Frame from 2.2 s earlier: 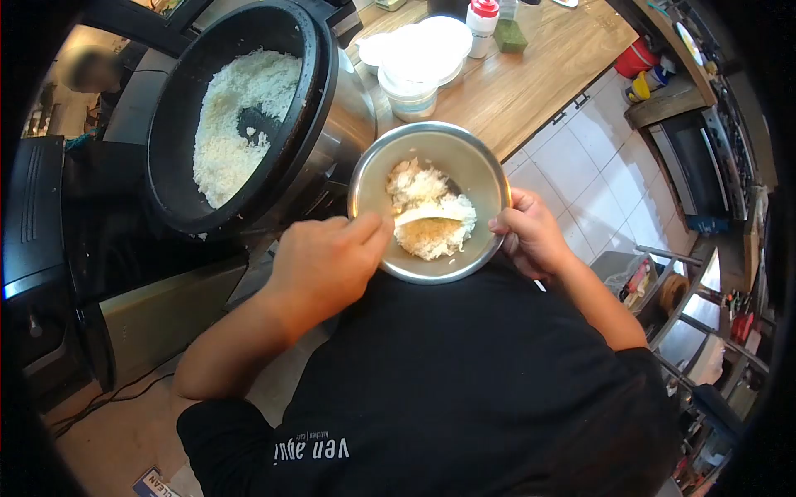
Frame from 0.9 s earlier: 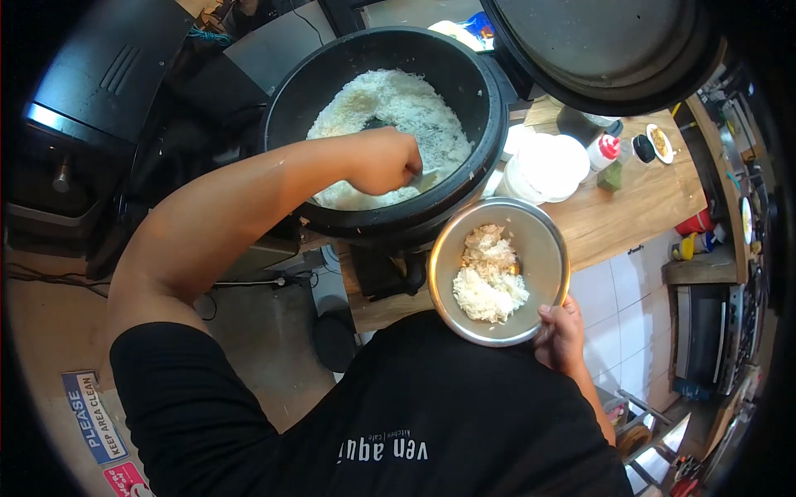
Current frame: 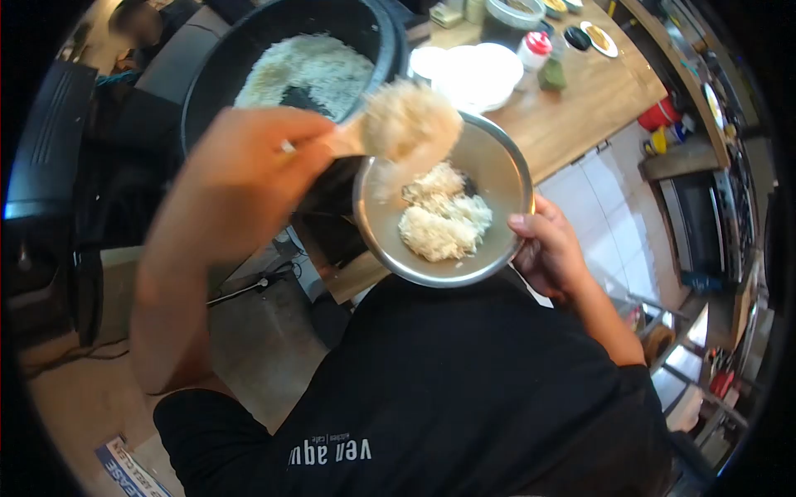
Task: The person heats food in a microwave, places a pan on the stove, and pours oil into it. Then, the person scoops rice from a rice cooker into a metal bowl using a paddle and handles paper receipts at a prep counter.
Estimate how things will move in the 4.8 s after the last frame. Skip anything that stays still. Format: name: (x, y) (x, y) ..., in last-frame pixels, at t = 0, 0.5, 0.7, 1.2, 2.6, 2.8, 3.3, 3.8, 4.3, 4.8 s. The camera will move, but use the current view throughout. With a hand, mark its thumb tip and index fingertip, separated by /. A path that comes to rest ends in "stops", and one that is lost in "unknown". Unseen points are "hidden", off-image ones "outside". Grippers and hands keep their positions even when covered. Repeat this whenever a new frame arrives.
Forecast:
steel bowl of rice: (444, 201) (449, 239) (449, 246) (456, 271) (613, 235) (615, 234) (611, 237) (602, 237) (582, 241) (561, 238)
white rice paddle: (392, 129) (438, 254) (433, 276) (436, 289) (620, 228) (628, 220) (611, 217) (614, 268) (589, 255) (586, 218)
left hand: (327, 140)/(330, 131) (377, 262)/(393, 249) (365, 276)/(383, 265) (376, 300)/(395, 284) (595, 240)/(602, 223) (608, 238)/(612, 219) (586, 243)/(591, 224) (588, 280)/(600, 264) (559, 273)/(569, 256) (545, 240)/(558, 215)
right hand: (514, 216)/(496, 196) (509, 266)/(502, 255) (503, 272)/(498, 260) (501, 300)/(499, 291) (639, 260)/(645, 264) (642, 256)/(648, 259) (639, 258)/(644, 260) (634, 255)/(638, 260) (619, 258)/(626, 263) (602, 254)/(608, 259)

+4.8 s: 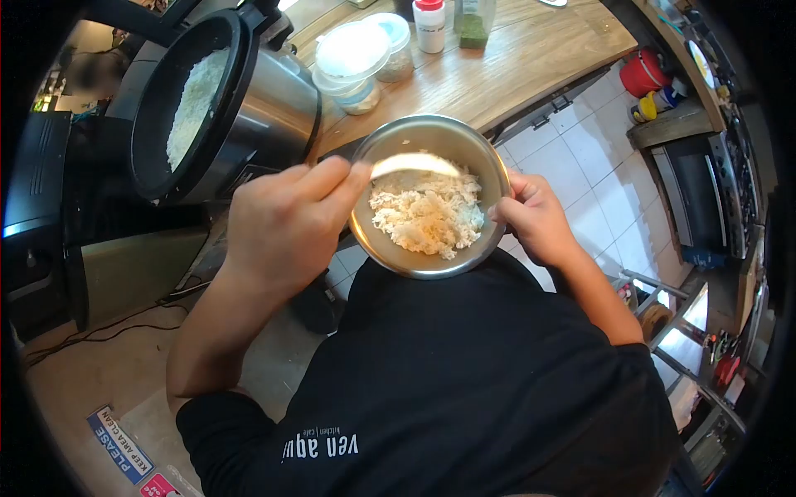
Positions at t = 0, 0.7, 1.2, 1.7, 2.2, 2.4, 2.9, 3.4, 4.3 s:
steel bowl of rice: (429, 196) (375, 188) (376, 180) (351, 163) (292, 161) (288, 162) (290, 164) (300, 158) (437, 93)
white rice paddle: (408, 164) (353, 204) (399, 164) (328, 155) (217, 77) (268, 84) (212, 115) (280, 135) (413, 101)
left hand: (341, 196)/(360, 167) (279, 221)/(297, 206) (326, 181)/(349, 165) (240, 170)/(260, 153) (174, 109)/(179, 103) (209, 106)/(215, 104) (151, 147)/(159, 146) (193, 180)/(197, 164) (393, 120)/(381, 100)
right hand: (493, 212)/(505, 217) (442, 203)/(425, 185) (440, 197)/(423, 176) (420, 182)/(405, 162) (372, 175)/(361, 158) (366, 177)/(358, 161) (367, 181)/(361, 164) (375, 176)/(364, 157) (479, 104)/(478, 107)

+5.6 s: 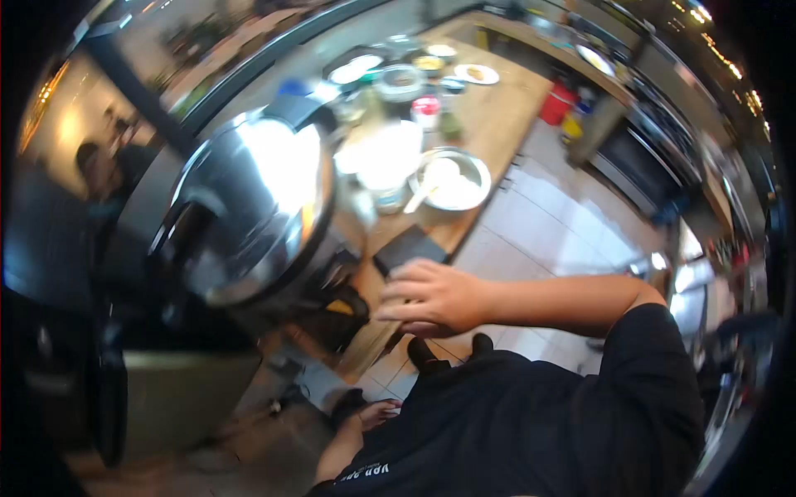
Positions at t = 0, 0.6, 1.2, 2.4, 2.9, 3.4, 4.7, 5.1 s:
left hand: (393, 406)/(401, 403) (540, 361)/(533, 356) (598, 381)/(590, 376) (737, 374)/(739, 371) (736, 368)/(736, 369) (730, 371)/(730, 370) unknown
right hand: (409, 329)/(383, 317) (557, 439)/(557, 440) (564, 445)/(560, 446) (719, 395)/(728, 392) (722, 378)/(736, 375) (725, 378)/(740, 376) unknown

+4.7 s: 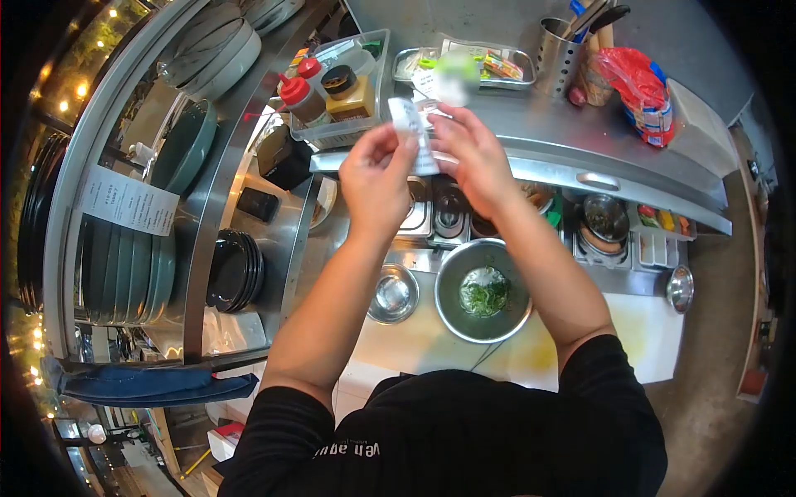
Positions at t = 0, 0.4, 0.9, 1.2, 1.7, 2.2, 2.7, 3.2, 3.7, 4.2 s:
short paper receipt: (413, 134) (407, 85) (417, 85) (419, 82) (425, 79) (428, 87) (423, 99) stops
long paper receipt: (128, 201) (128, 201) (128, 201) (128, 201) (128, 201) (128, 201) (128, 201) (128, 195) (216, 237) (284, 290)
left hand: (412, 142)/(400, 127) (397, 93)/(377, 94) (406, 92)/(389, 94) (406, 87)/(388, 89) (414, 87)/(394, 89) (415, 97)/(404, 96) (431, 181)/(423, 159) (115, 204)/(113, 205) (201, 268)/(209, 255) (262, 299)/(271, 293)
right hand: (442, 125)/(438, 113) (409, 80)/(416, 81) (418, 80)/(421, 85) (422, 75)/(422, 81) (427, 76)/(424, 84) (433, 82)/(431, 87) (458, 86)/(461, 64) (351, 230)/(339, 214) (276, 289)/(243, 270) (259, 290)/(265, 276)

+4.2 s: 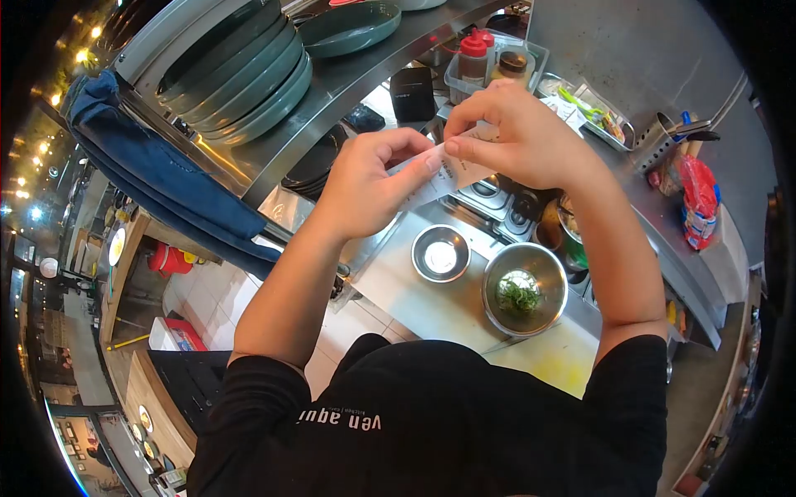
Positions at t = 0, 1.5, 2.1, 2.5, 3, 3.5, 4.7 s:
long paper receipt: (445, 171) (394, 265) (396, 268) (399, 268) (397, 245) (222, 71) hidden
torn-off receipt piece: hidden (591, 135) (580, 105) (568, 110) (569, 125) (564, 116) (564, 116)
left hand: (434, 163)/(432, 167) (405, 253)/(405, 253) (404, 259)/(404, 256) (407, 259)/(408, 255) (403, 236)/(402, 233) (196, 53)/(194, 64) (356, 280)/(349, 275)
right hand: (458, 149)/(460, 144) (589, 122)/(589, 115) (584, 105)/(577, 94) (569, 113)/(566, 102) (572, 126)/(575, 114) (573, 161)/(579, 143) (568, 159)/(570, 147)

